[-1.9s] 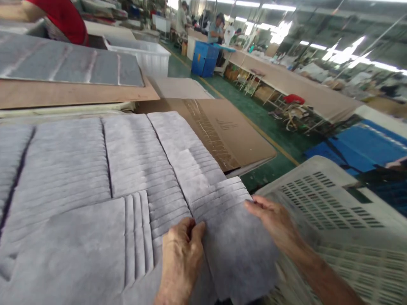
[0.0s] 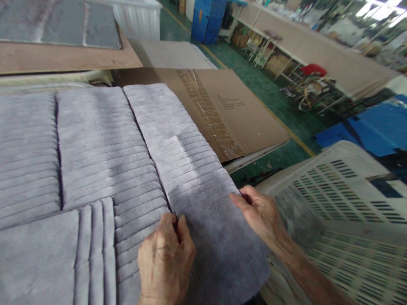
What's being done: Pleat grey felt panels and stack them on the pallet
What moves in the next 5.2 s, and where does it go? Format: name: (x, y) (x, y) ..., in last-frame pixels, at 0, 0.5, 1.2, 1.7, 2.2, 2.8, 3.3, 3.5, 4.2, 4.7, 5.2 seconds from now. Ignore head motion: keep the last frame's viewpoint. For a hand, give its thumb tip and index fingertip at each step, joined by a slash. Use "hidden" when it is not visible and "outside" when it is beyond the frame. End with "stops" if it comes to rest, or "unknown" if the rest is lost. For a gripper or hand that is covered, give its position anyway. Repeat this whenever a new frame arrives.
bunch of overlapping grey felt panels: (219, 237) (215, 247) (215, 247) (208, 242) (205, 235) (205, 233) (206, 235) (206, 236) (210, 246) stops
left hand: (179, 219)/(178, 235) (178, 236)/(172, 230) (180, 223)/(184, 195) (179, 207)/(184, 189) (182, 195)/(178, 197) (178, 191)/(180, 193) (178, 190)/(179, 192) (178, 190)/(174, 186) (185, 237)/(180, 208) (186, 214)/(188, 190) (183, 212)/(186, 189)
right hand: (232, 193)/(237, 203) (234, 199)/(239, 184) (195, 222)/(195, 191) (193, 224)/(194, 192) (192, 224)/(195, 191) (192, 224)/(194, 191) (191, 222)/(194, 190) (192, 221)/(194, 190) (191, 227)/(194, 193) (187, 234)/(191, 196) (188, 234)/(192, 194)

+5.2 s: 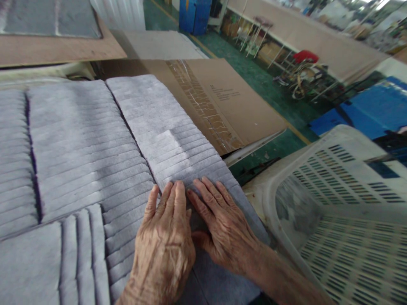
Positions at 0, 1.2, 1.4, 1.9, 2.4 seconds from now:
bunch of overlapping grey felt panels: (215, 244) (225, 238) (226, 238) (228, 242) (228, 236)
left hand: (182, 213)/(184, 187) (182, 210)/(181, 203) (181, 210)/(177, 199) (182, 208)/(178, 200) (177, 202)/(174, 208)
right hand: (189, 237)/(190, 193) (218, 192)/(221, 179) (219, 188)/(225, 172) (224, 189)/(227, 189) (230, 186)/(250, 197)

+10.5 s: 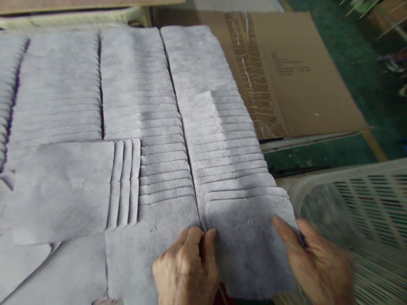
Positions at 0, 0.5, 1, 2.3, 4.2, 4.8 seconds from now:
left hand: (207, 232)/(204, 249) (206, 230)/(203, 249) (205, 231)/(201, 244) (211, 239)/(214, 221) unknown
right hand: (279, 218)/(293, 248) (279, 218)/(291, 246) (281, 219)/(291, 213) (272, 212)/(267, 213) (275, 195)/(274, 201) (269, 194)/(269, 172)

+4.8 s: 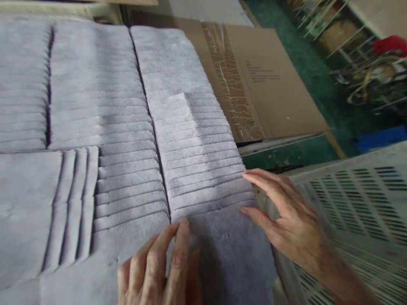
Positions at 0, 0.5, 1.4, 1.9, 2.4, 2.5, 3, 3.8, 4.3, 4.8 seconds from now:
bunch of overlapping grey felt panels: (224, 251) (226, 246) (221, 245) (224, 243) (225, 242) (225, 241) (224, 242) (223, 251) stops
left hand: (184, 247)/(186, 221) (182, 221)/(179, 203) (171, 221)/(164, 196) (180, 213)/(173, 212) (177, 211)/(169, 214) (176, 210)/(170, 214) (177, 211)/(171, 217) (173, 213)/(159, 197) (193, 272)/(202, 250) (195, 275)/(202, 249)
right hand: (247, 201)/(245, 177) (242, 200)/(248, 189) (250, 200)/(255, 205) (249, 201)/(253, 206) (260, 200)/(262, 215) (259, 200)/(262, 215) (258, 200)/(260, 213) (256, 202)/(262, 195) (252, 201)/(256, 193) (244, 218)/(243, 201)

